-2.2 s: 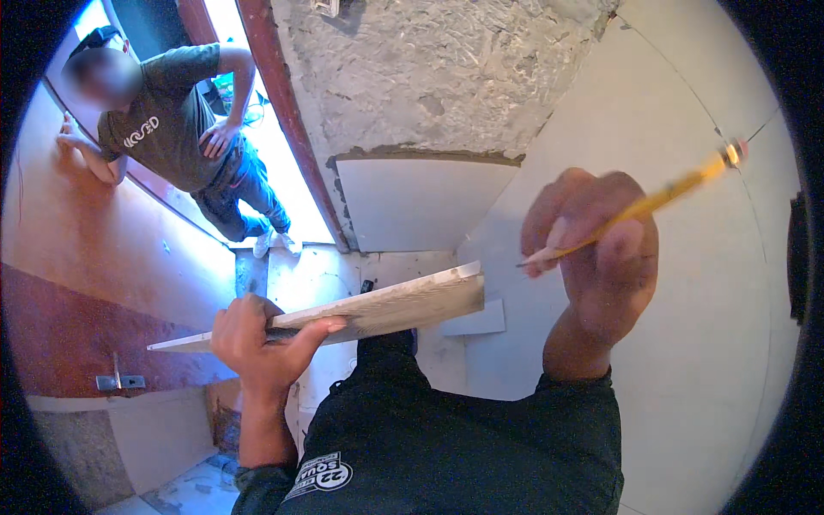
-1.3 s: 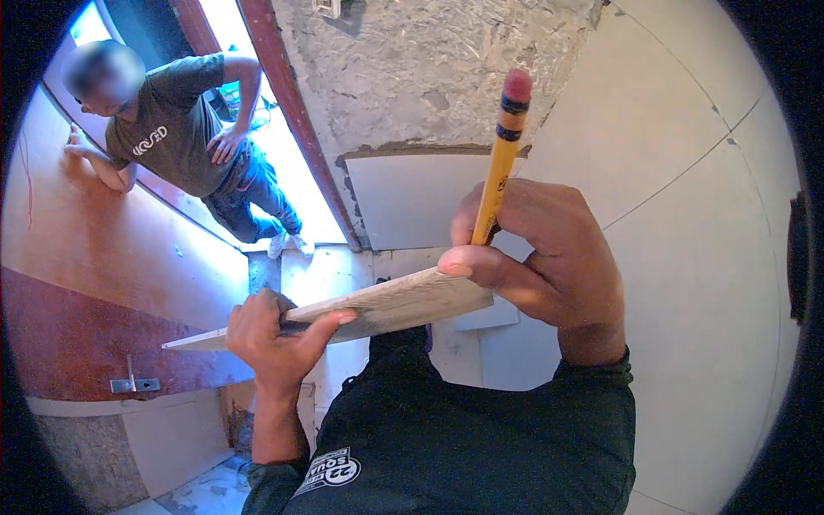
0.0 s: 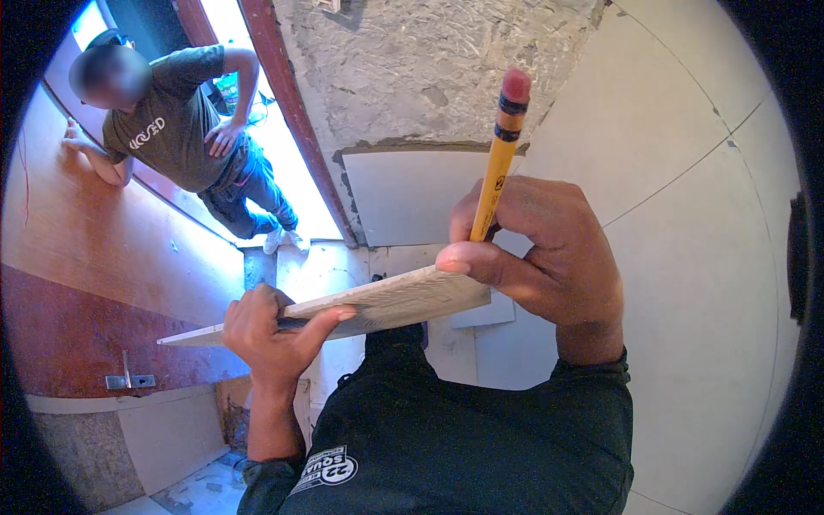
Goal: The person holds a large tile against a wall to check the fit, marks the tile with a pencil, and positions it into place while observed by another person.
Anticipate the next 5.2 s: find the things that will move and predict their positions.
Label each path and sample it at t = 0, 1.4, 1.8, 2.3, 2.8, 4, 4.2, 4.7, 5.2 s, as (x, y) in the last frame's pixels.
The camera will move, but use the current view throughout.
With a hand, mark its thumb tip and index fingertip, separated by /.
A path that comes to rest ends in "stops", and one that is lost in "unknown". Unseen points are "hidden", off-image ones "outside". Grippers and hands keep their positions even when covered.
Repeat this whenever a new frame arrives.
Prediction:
large white ceramic tile: (359, 308) (369, 312) (372, 317) (372, 314) (371, 313) (375, 317) (377, 321) (373, 347) (358, 349)
yellow pencil: (496, 175) (531, 195) (532, 205) (541, 196) (542, 209) (541, 218) (560, 200) (540, 230) (556, 244)
left hand: (342, 309)/(280, 316) (360, 316)/(295, 325) (363, 323)/(296, 327) (365, 324)/(298, 325) (366, 324)/(299, 325) (371, 330)/(304, 327) (373, 333)/(308, 330) (376, 365)/(308, 358) (356, 372)/(293, 358)
right hand: (445, 263)/(470, 241) (470, 276)/(499, 265) (473, 286)/(493, 262) (474, 277)/(504, 265) (475, 280)/(505, 271) (483, 287)/(509, 276) (487, 279)/(513, 269) (523, 258)/(505, 275) (525, 249)/(500, 247)

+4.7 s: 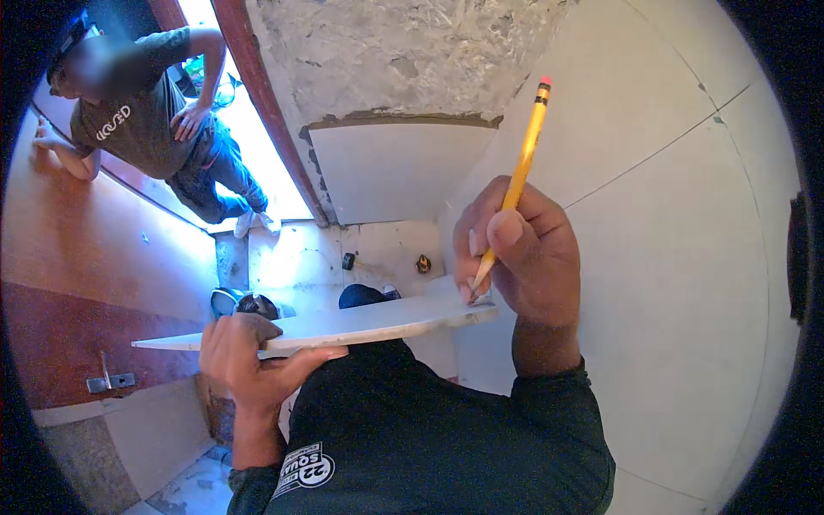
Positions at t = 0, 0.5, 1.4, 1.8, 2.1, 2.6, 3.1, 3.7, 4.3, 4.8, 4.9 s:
large white ceramic tile: (337, 327) (323, 329) (264, 359) (247, 379) (198, 373) (173, 335) (182, 329) (200, 334) (206, 327) (205, 314) (204, 313)
yellow pencil: (515, 187) (533, 206) (310, 281) (227, 347) (183, 311) (205, 247) (222, 259) (250, 273) (259, 264) (245, 208) (239, 205)
left hand: (342, 346)/(270, 342) (322, 354)/(256, 342) (262, 386)/(251, 400) (261, 409)/(245, 398) (219, 395)/(210, 382) (175, 363)/(169, 357) (181, 360)/(177, 348) (198, 352)/(198, 341) (201, 339)/(201, 333) (192, 326)/(189, 320) (191, 325)/(188, 320)
right hand: (497, 219)/(477, 240) (498, 212)/(471, 212) (295, 323)/(287, 299) (218, 378)/(227, 347) (174, 331)/(199, 302) (193, 256)/(202, 251) (217, 268)/(205, 264) (241, 277)/(235, 273) (250, 268)/(247, 266) (232, 219)/(234, 223) (226, 216)/(229, 222)

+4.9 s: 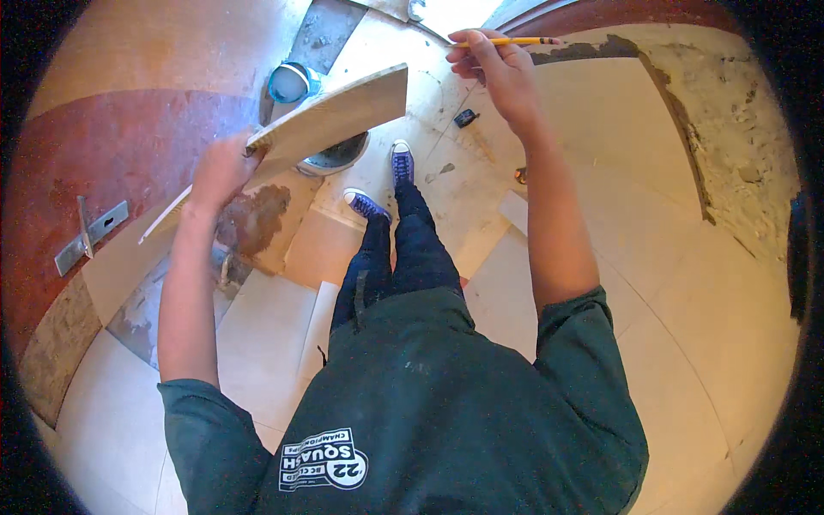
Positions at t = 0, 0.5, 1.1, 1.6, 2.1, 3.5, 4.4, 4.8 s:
large white ceramic tile: (294, 136) (293, 135) (303, 119) (306, 116) (306, 117) (345, 181) stops
yellow pencil: (505, 41) (471, 50) (461, 54) (465, 56) (463, 55) (469, 105) stops
left hand: (260, 150)/(256, 137) (257, 154)/(254, 135) (250, 147)/(248, 124) (251, 144)/(249, 121) (251, 144)/(250, 123) (286, 229)/(290, 204) stops
right hand: (471, 37)/(453, 39) (425, 58)/(414, 51) (410, 64)/(400, 56) (415, 62)/(410, 53) (416, 64)/(406, 55) (444, 132)/(443, 146) (439, 141)/(440, 152) (438, 141)/(441, 150)

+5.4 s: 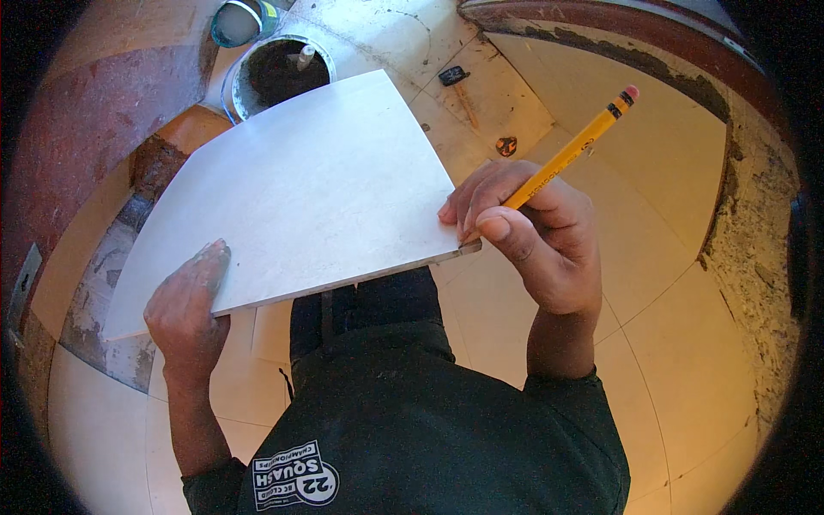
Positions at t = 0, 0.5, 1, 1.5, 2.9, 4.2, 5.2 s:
large white ceramic tile: (296, 200) (295, 199) (295, 198) (295, 197) (287, 192) (238, 116) (229, 136)
yellow pencil: (552, 167) (555, 165) (546, 139) (573, 163) (557, 107) (537, 188) (462, 241)
left hand: (215, 278)/(218, 248) (216, 279)/(217, 249) (212, 281)/(217, 249) (216, 280)/(217, 246) (213, 275)/(211, 245) (153, 198)/(140, 174) (192, 96)/(160, 59)
right hand: (483, 219)/(477, 225) (483, 218)/(479, 222) (474, 177)/(469, 182) (505, 213)/(487, 215) (501, 122)/(481, 117) (532, 193)/(524, 184) (454, 245)/(450, 250)

